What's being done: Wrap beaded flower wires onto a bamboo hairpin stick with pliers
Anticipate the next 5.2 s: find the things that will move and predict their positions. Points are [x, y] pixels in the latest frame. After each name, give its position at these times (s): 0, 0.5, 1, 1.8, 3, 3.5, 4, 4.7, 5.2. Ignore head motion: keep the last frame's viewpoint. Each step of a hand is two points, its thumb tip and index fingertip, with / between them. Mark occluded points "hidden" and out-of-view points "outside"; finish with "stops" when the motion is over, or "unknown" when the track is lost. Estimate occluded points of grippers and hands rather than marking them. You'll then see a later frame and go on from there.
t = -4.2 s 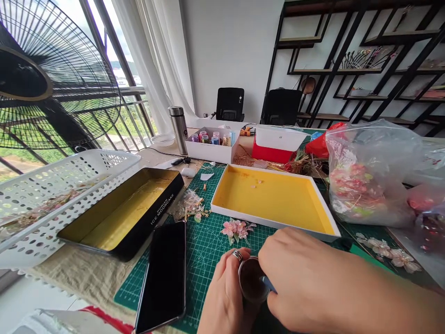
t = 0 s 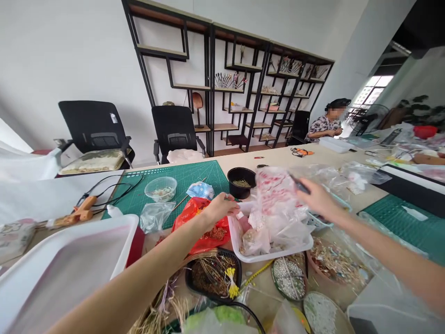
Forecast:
blue-handled pliers: [300, 185] [292, 202] [310, 202] [289, 200] [270, 197] [306, 217] [321, 218] outside hidden
thin plastic bag with red print: [275, 195] [279, 201] [277, 201] [260, 199] [244, 205] [247, 201] stops
left hand: [243, 200]/[243, 201] [258, 241]/[255, 232] [247, 205]/[242, 207] [248, 211]/[239, 213] [248, 239]/[252, 240] [241, 240]/[242, 239] [265, 243]/[258, 242] outside unknown
right hand: [290, 189]/[289, 189] [289, 205]/[287, 203] [304, 204]/[300, 195] [286, 203]/[281, 191] [268, 201]/[271, 201] [304, 217]/[302, 220] [310, 221]/[309, 222] outside unknown

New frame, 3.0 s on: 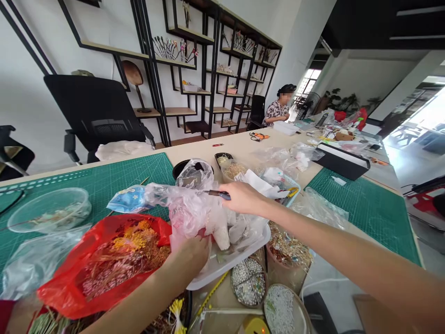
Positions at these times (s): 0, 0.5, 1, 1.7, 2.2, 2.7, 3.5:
blue-handled pliers: [220, 195] [261, 209] [275, 211] hidden hidden hidden hidden
left hand: [199, 251]/[206, 249] [186, 260]/[189, 256] [218, 252]/[211, 252] unknown
right hand: [218, 201]/[222, 200] [259, 211]/[258, 214] [264, 218]/[263, 218] unknown

